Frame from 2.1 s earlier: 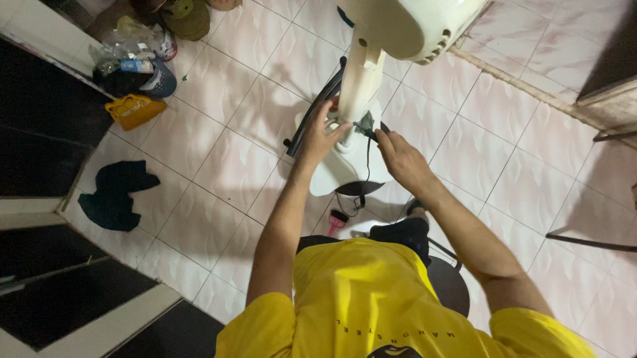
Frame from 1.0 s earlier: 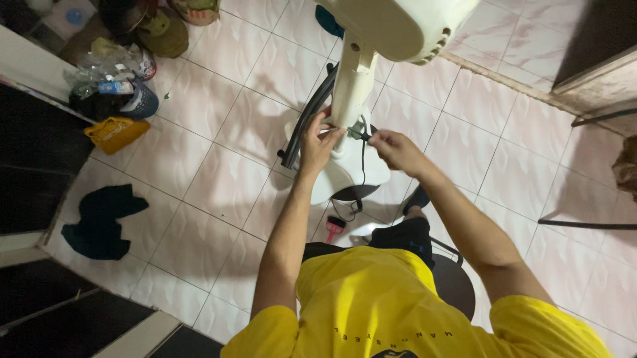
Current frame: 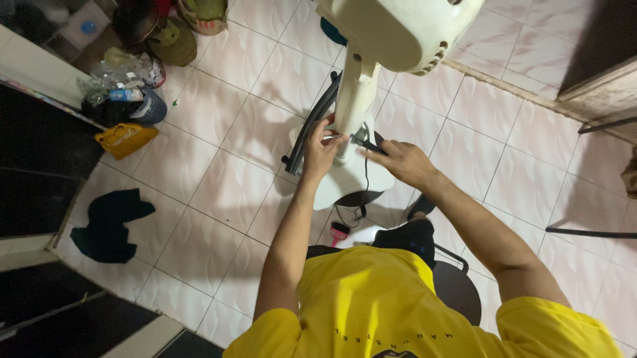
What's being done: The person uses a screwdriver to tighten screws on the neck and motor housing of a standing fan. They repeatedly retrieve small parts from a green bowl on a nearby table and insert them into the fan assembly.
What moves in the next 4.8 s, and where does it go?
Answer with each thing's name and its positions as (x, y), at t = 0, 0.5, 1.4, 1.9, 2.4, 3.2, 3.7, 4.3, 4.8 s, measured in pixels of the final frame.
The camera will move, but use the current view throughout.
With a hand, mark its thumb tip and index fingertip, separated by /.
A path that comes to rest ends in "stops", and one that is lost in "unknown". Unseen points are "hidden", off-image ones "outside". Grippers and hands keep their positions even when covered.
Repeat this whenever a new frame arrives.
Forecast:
right hand: (371, 159)/(372, 148) (370, 152)/(371, 140) (372, 163)/(369, 150) (374, 147)/(372, 141) (373, 158)/(371, 144) (373, 158)/(371, 142) (377, 150)/(379, 127) (375, 152)/(376, 135) (370, 165)/(361, 148)

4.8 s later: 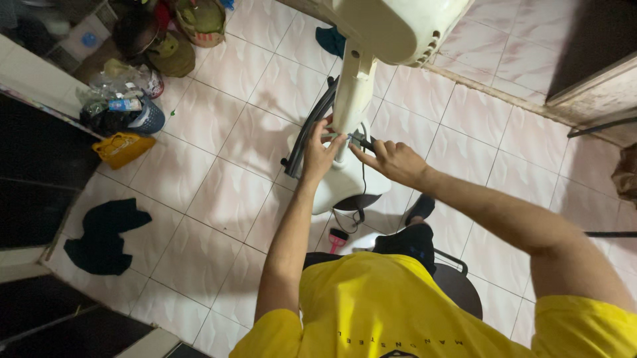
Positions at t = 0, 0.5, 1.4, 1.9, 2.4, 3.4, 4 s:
black-handled screwdriver: (366, 145) (368, 153) (365, 156) (362, 151) (365, 157) (360, 154) (423, 169)
left hand: (345, 136)/(332, 118) (343, 139)/(330, 120) (341, 142)/(329, 124) (342, 142)/(329, 126) (341, 143)/(327, 124) (339, 145)/(326, 127) (329, 166)/(304, 154)
right hand: (368, 165)/(359, 148) (367, 154)/(364, 147) (366, 158)/(362, 158) (364, 163)/(368, 154) (371, 149)/(367, 162) (357, 159)/(363, 164) (422, 176)/(415, 181)

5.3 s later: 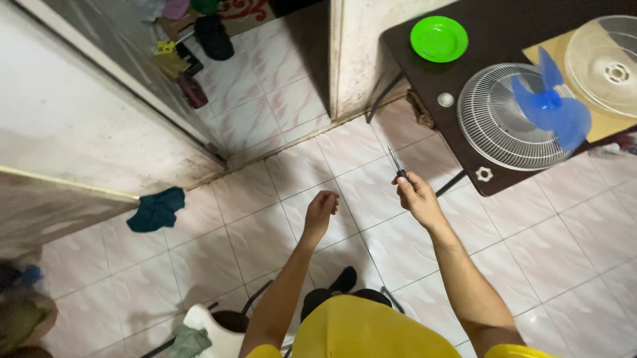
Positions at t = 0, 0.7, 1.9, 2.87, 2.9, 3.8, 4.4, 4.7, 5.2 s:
black-handled screwdriver: (400, 172) (435, 145) (433, 71) (454, 52) (453, 51) (272, 136) outside outside outside
small metal screw: hidden hidden hidden (457, 5) (456, 2) (286, 216) outside outside outside
left hand: (333, 197)/(338, 198) (379, 136)/(381, 135) (395, 61)/(397, 56) (450, 3)/(458, 1) (450, 1)/outside (220, 145)/(222, 136) outside outside outside
right hand: (399, 179)/(395, 185) (433, 150)/(426, 157) (428, 73)/(423, 78) (451, 55)/(442, 60) (451, 54)/(441, 58) (278, 138)/(267, 141) outside outside outside

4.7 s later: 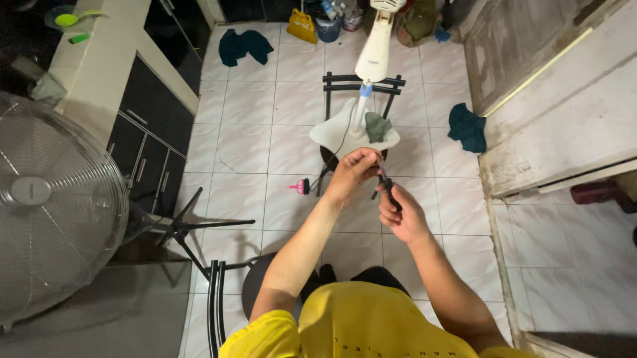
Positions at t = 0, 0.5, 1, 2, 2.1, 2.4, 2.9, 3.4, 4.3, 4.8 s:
black-handled screwdriver: (388, 185) (385, 115) (400, 94) (374, 96) (377, 92) (386, 88) (410, 109) (425, 115) (364, 75) (357, 72)
small metal screw: (379, 162) (389, 111) (396, 77) (380, 82) (381, 78) (388, 75) (407, 95) (421, 101) hidden hidden
left hand: (372, 154)/(377, 156) (349, 94)/(352, 94) (372, 83)/(375, 83) (368, 80)/(373, 84) (368, 79)/(373, 81) (370, 72)/(374, 73) (380, 68)/(383, 72) (384, 74)/(383, 84) (354, 56)/(344, 26) (351, 53)/(349, 22)
right hand: (398, 187)/(381, 189) (392, 118)/(379, 118) (405, 96)/(394, 98) (376, 98)/(368, 97) (378, 94)/(371, 94) (389, 90)/(380, 90) (413, 110)/(405, 113) (429, 116)/(419, 119) (361, 77)/(365, 77) (355, 73)/(359, 74)

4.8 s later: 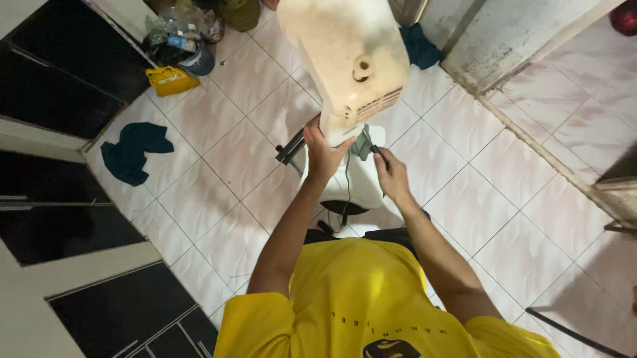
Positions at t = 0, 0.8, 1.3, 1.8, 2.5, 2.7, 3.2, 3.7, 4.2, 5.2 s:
black-handled screwdriver: (374, 148) (381, 141) (386, 139) (382, 136) (380, 142) (379, 139) (383, 144) (377, 141) (383, 137) (383, 143)
left hand: (354, 140)/(322, 115) (352, 139)/(323, 113) (353, 139)/(324, 112) (351, 137)/(321, 111) (349, 139)/(322, 112) (348, 140)/(320, 113) (349, 142)/(320, 114) (356, 125)/(330, 94) stops
right hand: (376, 154)/(375, 147) (383, 150)/(386, 137) (386, 141)/(384, 138) (390, 140)/(389, 129) (381, 147)/(380, 141) (384, 145)/(385, 139) (390, 145)/(381, 149) (380, 150)/(382, 139) (387, 145)/(388, 138) (390, 154)/(393, 147)

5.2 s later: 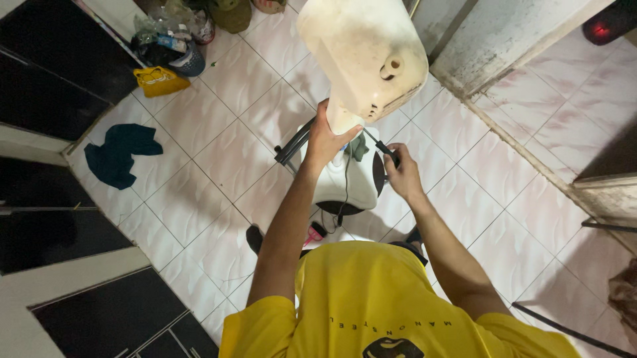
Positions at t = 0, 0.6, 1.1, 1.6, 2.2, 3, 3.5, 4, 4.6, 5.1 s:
right hand: (388, 157)/(390, 150) (391, 148)/(386, 149) (382, 153)/(384, 147) (383, 153)/(381, 154) (388, 150)/(381, 158) (386, 150)/(381, 151) (385, 144)/(380, 146) (374, 156)/(375, 142) stops

